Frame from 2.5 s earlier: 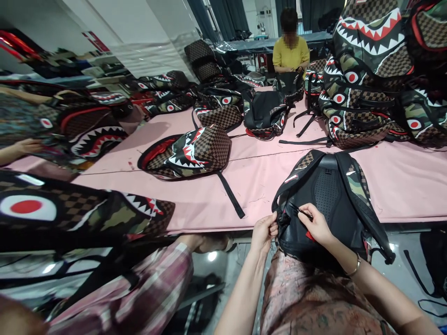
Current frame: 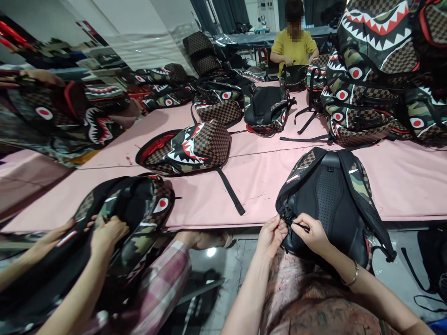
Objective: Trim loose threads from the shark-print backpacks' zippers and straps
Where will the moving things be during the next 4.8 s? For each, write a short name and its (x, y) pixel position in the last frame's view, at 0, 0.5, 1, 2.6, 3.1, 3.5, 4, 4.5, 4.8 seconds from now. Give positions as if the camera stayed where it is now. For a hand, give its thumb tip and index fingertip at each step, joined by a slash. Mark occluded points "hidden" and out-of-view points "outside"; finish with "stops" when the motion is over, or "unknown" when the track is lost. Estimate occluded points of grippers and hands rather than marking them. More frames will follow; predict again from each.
red-handled thread snips: (302, 226) (388, 245) (370, 261) (339, 239) (333, 237) (347, 244) (371, 254) (354, 245) (358, 245)
checkered shark-print backpack: (327, 205) (318, 205) (302, 205) (298, 205) stops
left hand: (282, 216)/(279, 221) (257, 201)/(255, 201) (242, 193)/(235, 194) (325, 224)/(322, 220) (318, 224)/(319, 223) (326, 226)/(326, 228) (335, 237)/(330, 233) (336, 240)/(337, 239) (341, 240)/(338, 240)
right hand: (294, 226)/(294, 228) (383, 231)/(380, 225) (360, 255)/(359, 246) (335, 222)/(333, 210) (332, 224)/(332, 215) unknown

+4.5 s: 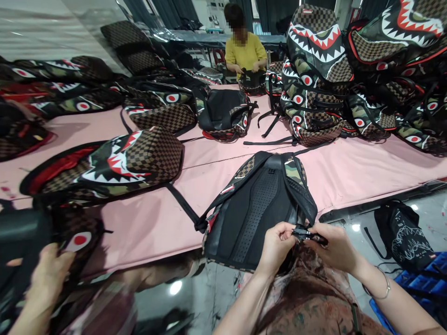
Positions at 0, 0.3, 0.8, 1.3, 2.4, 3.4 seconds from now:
left hand: (299, 237)/(300, 235) (303, 236)/(301, 236) (305, 236)/(301, 234) (287, 220)/(277, 236) (283, 221)/(278, 234) (287, 221)/(283, 232)
right hand: (307, 241)/(309, 241) (311, 238)/(314, 243) (312, 236)/(317, 242) (303, 229)/(304, 231) (303, 241)/(301, 234) (308, 238)/(307, 232)

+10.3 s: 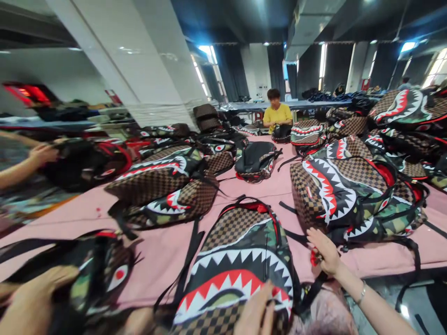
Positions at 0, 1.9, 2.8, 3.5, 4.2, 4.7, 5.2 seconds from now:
red-handled thread snips: (314, 258) hidden hidden hidden outside outside (345, 307)
checkered shark-print backpack: (237, 274) (266, 291) (270, 278) (271, 284) (270, 286) (271, 285) (273, 282)
left hand: (257, 300)/(255, 279) (244, 293)/(240, 293) (329, 300)/(327, 303) (302, 271)/(307, 265) (300, 321)/(309, 315) (301, 316)/(307, 316) (286, 307)/(286, 280)
right hand: (317, 252)/(306, 239) (310, 262)/(307, 251) outside unknown

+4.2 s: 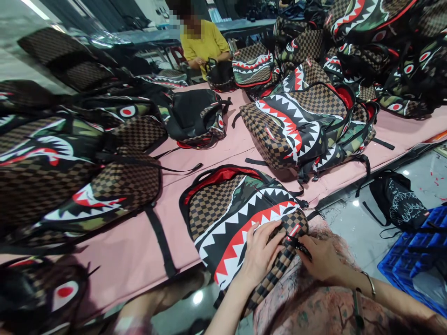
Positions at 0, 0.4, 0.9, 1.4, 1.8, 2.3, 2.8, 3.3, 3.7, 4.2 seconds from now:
red-handled thread snips: (299, 245) (301, 245) (315, 219) (316, 221) (323, 214) (314, 219) (314, 219) (304, 226) (301, 235) (320, 221)
checkered shark-print backpack: (244, 233) (244, 232) (247, 229) (251, 231) (254, 232) (257, 229) (255, 228) (249, 232) (245, 239) (243, 243)
left hand: (279, 244)/(286, 237) (279, 241)/(284, 239) (265, 241)/(259, 222) (300, 256)/(286, 225) (305, 227)/(305, 225) (300, 221)/(302, 226) (263, 236)/(256, 220) (266, 243)/(265, 235) (266, 249)/(267, 240) (284, 260)/(282, 252)
right hand: (301, 250)/(299, 245) (301, 247)/(299, 246) (315, 220)/(311, 218) (313, 208)/(306, 210) (320, 214)/(317, 213) (312, 223)/(310, 224) (315, 220)/(312, 222) (307, 227)/(305, 230) (300, 236)/(299, 239) (310, 224)/(312, 223)

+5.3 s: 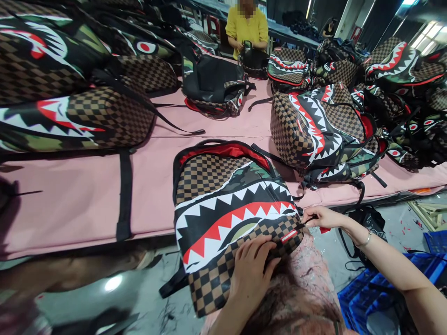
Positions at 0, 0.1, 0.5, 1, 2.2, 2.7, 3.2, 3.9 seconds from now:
red-handled thread snips: (314, 222) (313, 223) (302, 224) (298, 227) (300, 223) (277, 193) stops
checkered shark-print backpack: (236, 223) (236, 223) (234, 224) (233, 226) hidden (228, 223) (229, 220) (228, 220)
right hand: (305, 227)/(305, 226) (303, 228)/(304, 226) (296, 231)/(297, 230) (294, 233)/(295, 232) (289, 215)/(288, 214) (263, 180)/(264, 180) (265, 181)/(265, 182) (262, 184)/(264, 184)

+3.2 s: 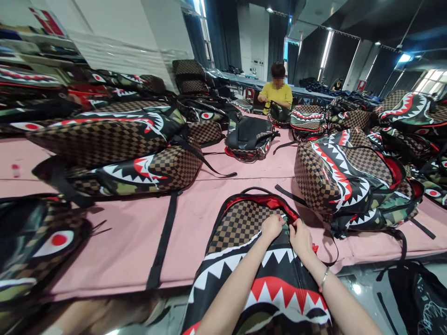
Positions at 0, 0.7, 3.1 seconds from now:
red-handled thread snips: (306, 239) (305, 241) (363, 326)
checkered shark-print backpack: (258, 274) (257, 274) (283, 262)
left hand: (284, 221)/(280, 222) (283, 221)/(280, 222) outside
right hand: (293, 227)/(293, 227) (290, 230)/(292, 229) (355, 316)/(351, 312)

